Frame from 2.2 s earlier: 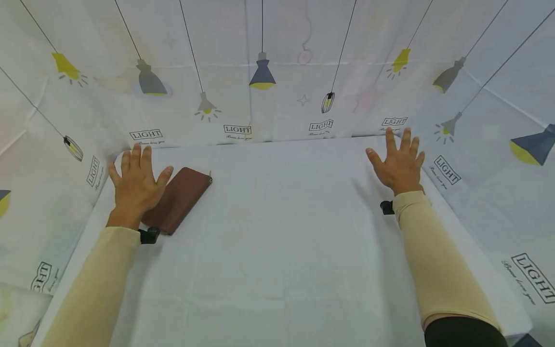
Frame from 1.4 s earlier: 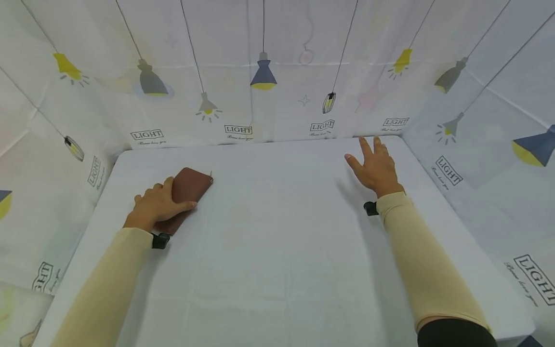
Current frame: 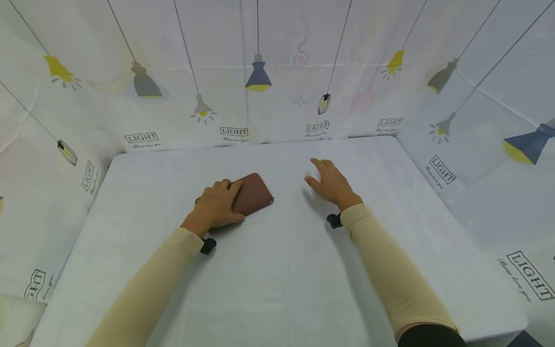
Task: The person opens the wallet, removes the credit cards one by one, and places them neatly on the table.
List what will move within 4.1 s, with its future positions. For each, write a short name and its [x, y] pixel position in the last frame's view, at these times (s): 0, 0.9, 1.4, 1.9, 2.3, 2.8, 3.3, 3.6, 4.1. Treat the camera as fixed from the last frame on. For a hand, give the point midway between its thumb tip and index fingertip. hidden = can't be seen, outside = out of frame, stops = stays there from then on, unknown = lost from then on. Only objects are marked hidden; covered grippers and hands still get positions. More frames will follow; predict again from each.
brown zip wallet: [239, 200] [261, 202] [263, 207] [266, 210] stops
left hand: [251, 197] [277, 205] [278, 208] [255, 204] [245, 208] [251, 211] stops
right hand: [315, 169] [304, 209] [305, 216] [309, 220] [311, 221] [313, 219] [316, 215] [314, 212] [316, 210]

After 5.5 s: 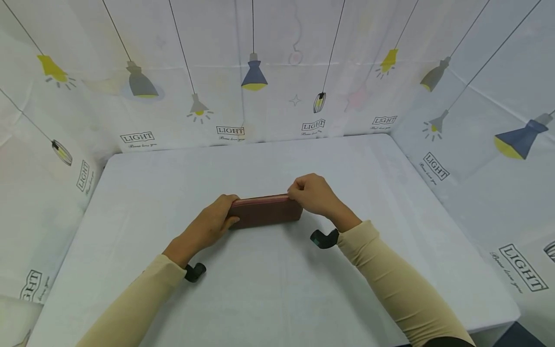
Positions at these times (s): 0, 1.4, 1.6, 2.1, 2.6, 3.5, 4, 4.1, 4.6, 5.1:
left hand: [248, 210] [247, 209] [247, 209] [247, 209] [248, 204] [243, 193] [231, 199] stops
right hand: [301, 197] [266, 199] [261, 200] [251, 202] [244, 202] [258, 199] [279, 200] stops

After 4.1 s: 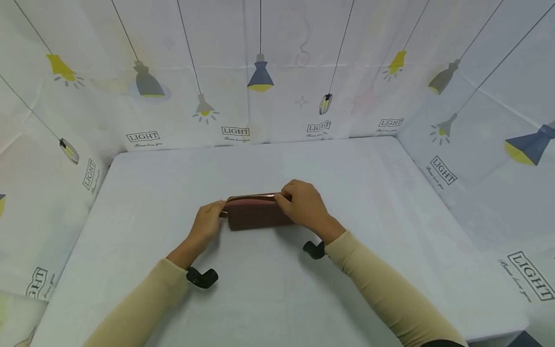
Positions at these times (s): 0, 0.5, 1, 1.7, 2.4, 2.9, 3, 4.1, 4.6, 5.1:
right hand: [287, 202] [288, 199] [286, 200] [246, 208] [249, 207] [243, 206] [242, 206] [242, 211] stops

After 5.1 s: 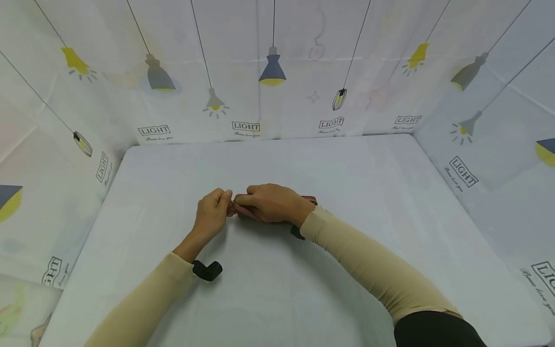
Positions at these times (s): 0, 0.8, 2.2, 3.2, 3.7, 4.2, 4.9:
left hand: [240, 198] [240, 207] [261, 193] [265, 205] [265, 200] [261, 193] [262, 199]
right hand: [249, 208] [251, 208] [292, 201] [301, 196] [294, 212] [290, 221] [286, 231]

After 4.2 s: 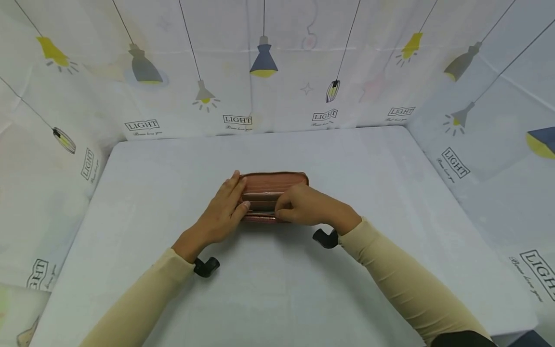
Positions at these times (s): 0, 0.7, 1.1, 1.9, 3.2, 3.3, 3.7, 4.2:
right hand: [284, 217] [280, 227] [277, 223] [277, 210] [363, 188] [361, 190] [355, 189] [352, 186]

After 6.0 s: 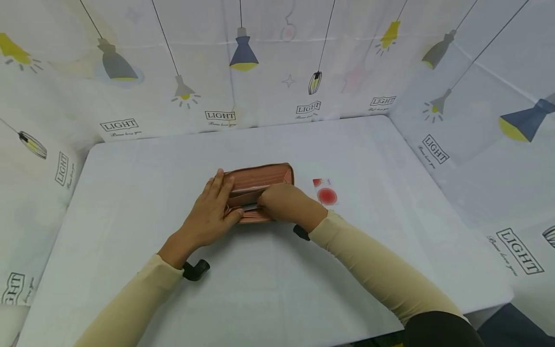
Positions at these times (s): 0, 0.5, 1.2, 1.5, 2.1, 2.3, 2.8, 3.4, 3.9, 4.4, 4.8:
silver card with black stripe: hidden [262, 196] [354, 174] [351, 185] [351, 189] stops
blue card: hidden hidden hidden hidden hidden hidden hidden hidden [249, 206] [256, 193] [343, 149]
right hand: [272, 208] [278, 196] [365, 173] [363, 185] [363, 189] [364, 188] [313, 157] [267, 199] [268, 208] [272, 190] [355, 150]

